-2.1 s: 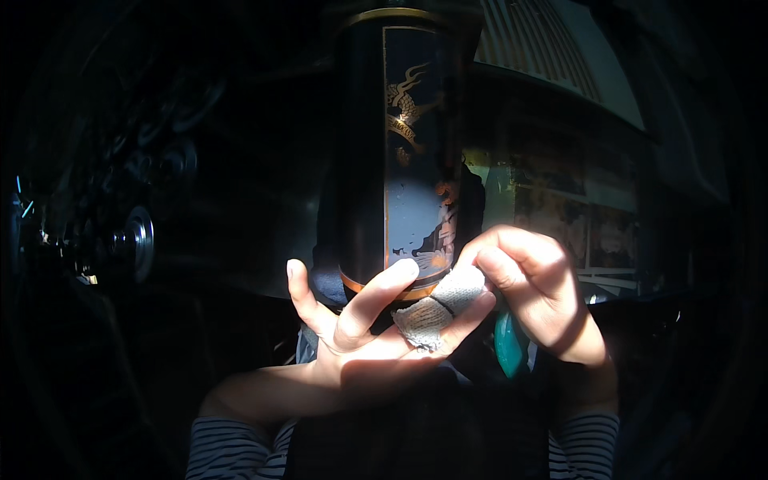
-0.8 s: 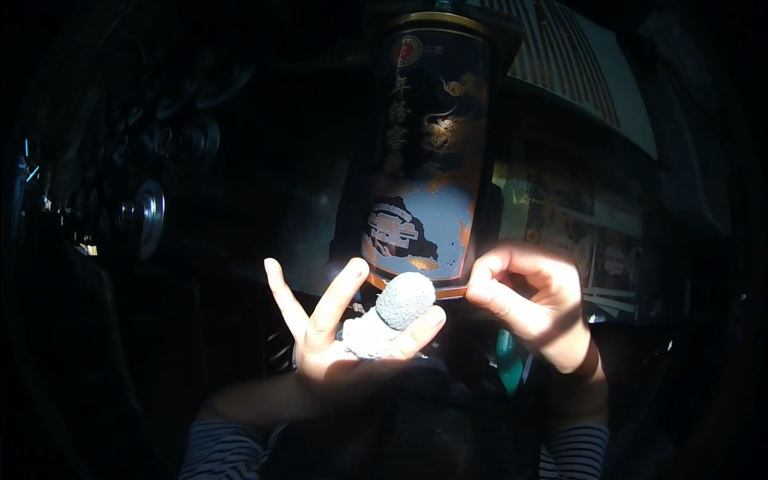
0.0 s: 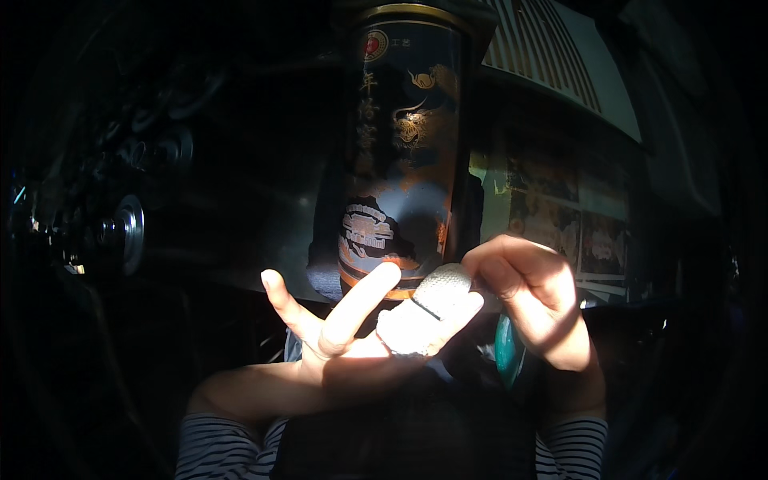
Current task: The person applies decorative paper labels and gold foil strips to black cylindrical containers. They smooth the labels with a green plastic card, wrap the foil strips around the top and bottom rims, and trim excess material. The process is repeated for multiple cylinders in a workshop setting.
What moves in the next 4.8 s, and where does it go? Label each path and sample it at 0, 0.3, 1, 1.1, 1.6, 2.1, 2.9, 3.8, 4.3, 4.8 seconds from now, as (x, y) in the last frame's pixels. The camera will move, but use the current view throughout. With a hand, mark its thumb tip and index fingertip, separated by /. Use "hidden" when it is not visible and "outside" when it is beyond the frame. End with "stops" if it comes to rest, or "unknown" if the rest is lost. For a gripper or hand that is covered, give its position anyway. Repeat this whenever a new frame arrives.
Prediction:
gold foil strip: (402, 294) (395, 291) (448, 282) (406, 289) (393, 293) (400, 292) (399, 297) (384, 297) (412, 281) (387, 291)
green plastic card: (506, 348) (490, 356) (509, 357) (496, 353) (499, 362) (486, 371) hidden hidden (485, 299) (453, 318)
left hand: (433, 323)/(453, 296) (401, 280)/(346, 180) (439, 290)/(429, 221) (412, 283)/(367, 185) (433, 311)/(445, 294) (364, 314)/(363, 271) (386, 297)/(329, 157) (412, 296)/(338, 153) (381, 269)/(393, 159) (406, 280)/(352, 141)
right hand: (486, 263)/(464, 274) (448, 292)/(457, 284) (477, 279)/(465, 271) (458, 285)/(462, 281) (477, 272)/(455, 281) (443, 298)/(450, 293) (458, 306)/(441, 296) (462, 315)/(443, 296) (495, 280)/(509, 250) (470, 318)/(487, 278)

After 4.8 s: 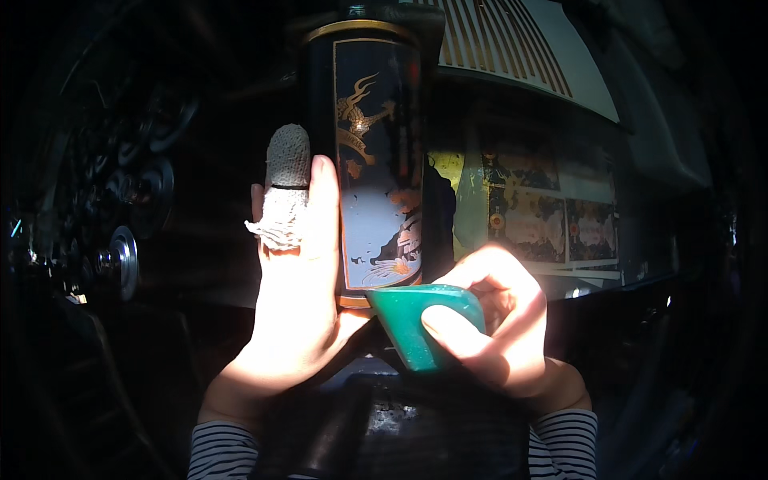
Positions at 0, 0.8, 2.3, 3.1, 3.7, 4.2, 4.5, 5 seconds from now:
black bottle with decorative label and gold rims: (364, 162) (350, 161) (372, 162) (357, 423) (543, 405) (550, 407) (544, 403) hidden
gold foil strip: (355, 301) (360, 306) (401, 294) hidden hidden hidden hidden hidden
green plastic card: (422, 324) (459, 302) (470, 346) (471, 410) (541, 424) (540, 413) (534, 410) (623, 351)
left hand: (378, 289)/(304, 163) (383, 300)/(270, 160) (376, 330)/(378, 303) (226, 299)/(212, 224) (646, 265)/(622, 183) (438, 24)/outside (505, 105)/(538, 61) (561, 222)/(576, 207)
right hand: (439, 323)/(455, 282) (456, 282)/(468, 268) (461, 277)/(437, 219) (441, 359)/(484, 282) (562, 406)/(556, 410) (555, 413)/(552, 415) (549, 410)/(547, 410) (644, 333)/(641, 331)

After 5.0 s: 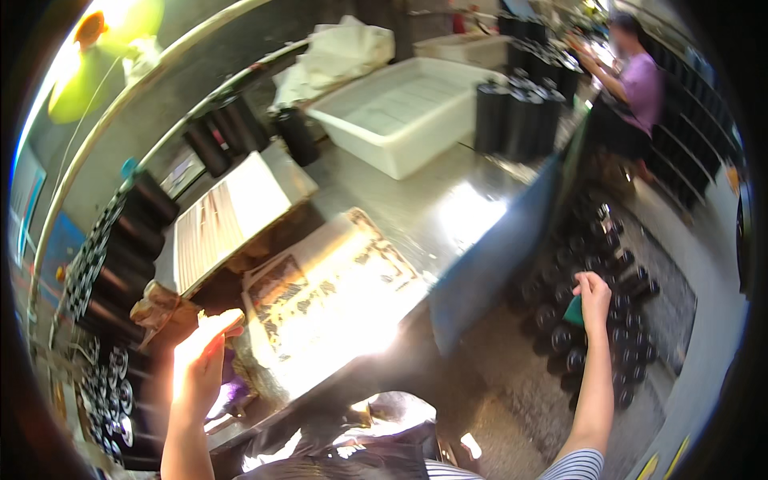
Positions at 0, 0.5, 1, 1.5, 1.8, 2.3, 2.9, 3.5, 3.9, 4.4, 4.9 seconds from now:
green plastic card: (575, 312) (308, 148) (316, 144) (354, 146) (136, 300) (136, 402) (216, 427) (282, 306) (278, 302) stops
black cylindrical bottle: (296, 137) (296, 137) (301, 136) (341, 181) (193, 334) (156, 357) (159, 364) stops
decorative label with gold lettering: (278, 286) (278, 286) (278, 286) (278, 286) (278, 286) (278, 286) (278, 286) (278, 286) (278, 286) (271, 300) (284, 310)
left hand: (222, 335)/(233, 319) (125, 385)/(127, 378) (141, 390)/(137, 363) (164, 382)/(150, 357) (146, 411)/(127, 388) (162, 423)/(161, 419) (178, 459)/(182, 450) (124, 395)/(123, 384) (132, 383)/(131, 374) (158, 368)/(152, 349) (197, 438)/(184, 401)
right hand: (581, 275)/(577, 276) (288, 125)/(279, 107) (297, 121)/(308, 120) (303, 113)/(325, 108) (115, 276)/(131, 271) (130, 389)/(127, 384) (193, 405)/(187, 392) (255, 296)/(253, 287) (256, 303)/(252, 290) (262, 297)/(252, 284) (269, 290)/(273, 289)

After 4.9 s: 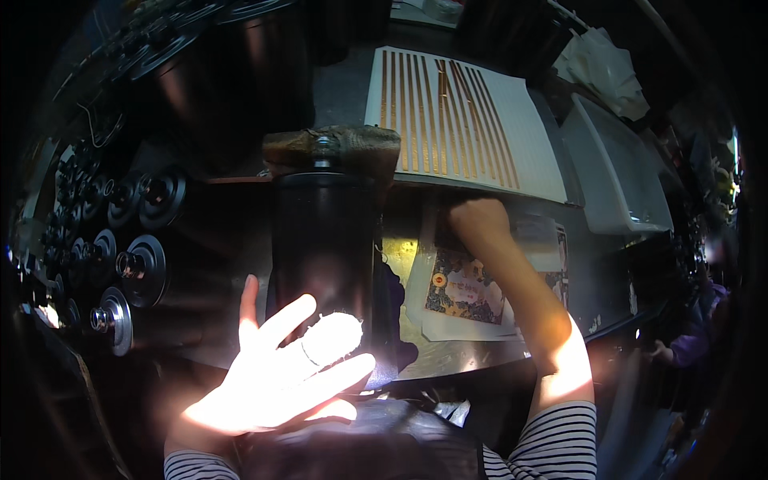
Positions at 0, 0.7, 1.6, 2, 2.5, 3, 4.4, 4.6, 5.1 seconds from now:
green plastic card: (485, 253) (510, 272) (587, 318) (570, 332) (513, 343) (436, 350) (420, 407) (418, 417) (433, 359)
black cylindrical bottle: (322, 266) (329, 283) (329, 283) (346, 290) (347, 271) (342, 284) stops
decorative label with gold lettering: (466, 258) (498, 278) (572, 294) (535, 314) (484, 407) (294, 345) (332, 284) (326, 292) (304, 310)
left hand: (356, 413)/(367, 359) (478, 343)/(487, 301) (473, 397)/(511, 363) (323, 277)/(351, 212) (367, 371)/(379, 298) (303, 281)/(293, 264) (309, 356)/(294, 336) (299, 347)/(295, 346) (286, 291)/(287, 287)
right hand: (462, 224)/(465, 225) (500, 228)/(505, 227) (592, 252)/(598, 248) (586, 253)/(591, 255) (547, 390)/(574, 377) (393, 254)/(394, 255) (389, 345)/(390, 344) (387, 354)/(393, 359) (419, 265)/(398, 271)

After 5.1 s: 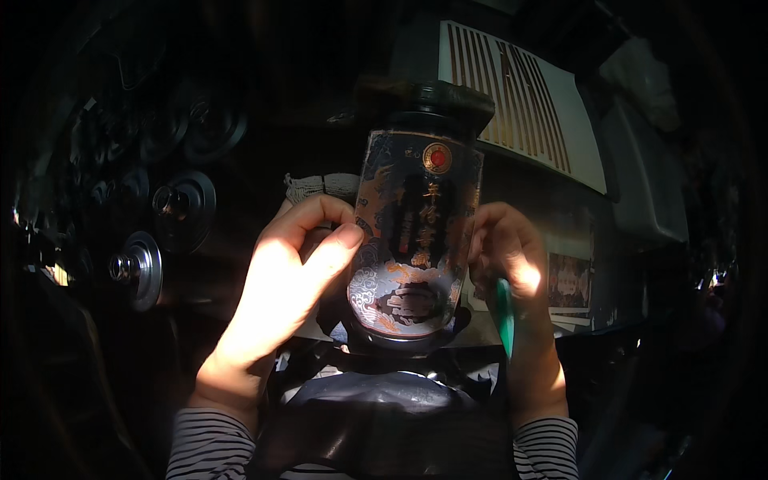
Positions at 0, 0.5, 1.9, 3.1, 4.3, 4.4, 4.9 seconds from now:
green plastic card: (504, 314) (488, 251) (485, 332) (538, 226) (396, 143) (443, 104) (459, 330)
black cylindrical bottle: (415, 230) (415, 230) (413, 230) (424, 233) (402, 228) (408, 218) (440, 209)
decorative label with gold lettering: (415, 234) (409, 244) (414, 228) (429, 239) (431, 241) (434, 218) (450, 214)
left hand: (362, 230)/(355, 231) (380, 143)/(366, 156) (368, 325)/(357, 166) (378, 342)/(361, 214) (366, 347)/(329, 239) (377, 341)/(330, 227) (436, 312)/(392, 203)
right hand: (499, 215)/(471, 223) (473, 162)/(472, 173) (442, 325)/(476, 172) (561, 193)/(534, 186) (420, 190)/(398, 141) (457, 131)/(449, 91) (480, 334)/(466, 295)

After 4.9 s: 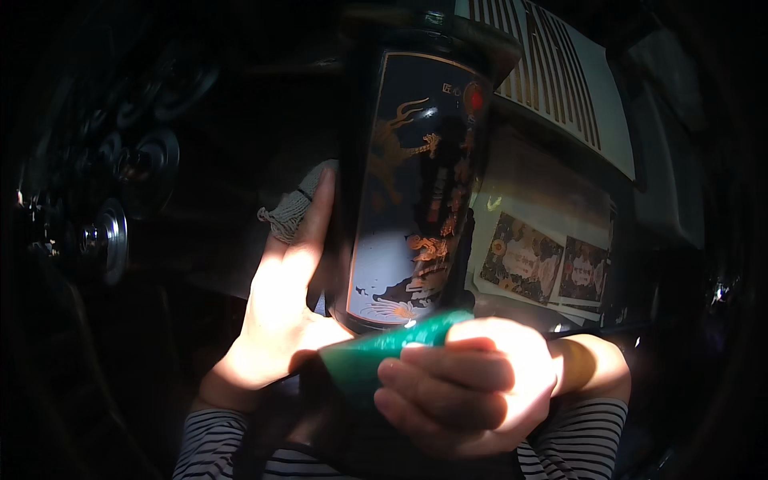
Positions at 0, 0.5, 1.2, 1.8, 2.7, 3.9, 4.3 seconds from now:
green plastic card: (384, 356) (402, 293) (405, 306) (388, 350) (455, 103) (588, 179) hidden
black cylindrical bottle: (410, 186) (439, 165) (411, 168) (374, 184) (378, 174) (431, 126) (431, 126)
decorative label with gold lettering: (426, 192) (433, 165) (392, 167) (367, 192) (397, 183) (399, 166) (399, 166)
gold foil strip: (570, 87) (570, 87) (570, 87) (570, 87) (570, 87) (570, 51) (602, 149)
left hand: (393, 308)/(343, 177) (428, 287)/(365, 142) (397, 305)/(308, 151) (362, 287)/(321, 170) (343, 256)/(302, 161) (258, 148)/(283, 95) (583, 247)/(563, 231)
right hand: (418, 361)/(396, 316) (456, 309)/(451, 283) (453, 340)/(438, 316) (462, 267)/(460, 215) (458, 161)/(465, 120) (577, 140)/(585, 122) (557, 272)/(558, 256)

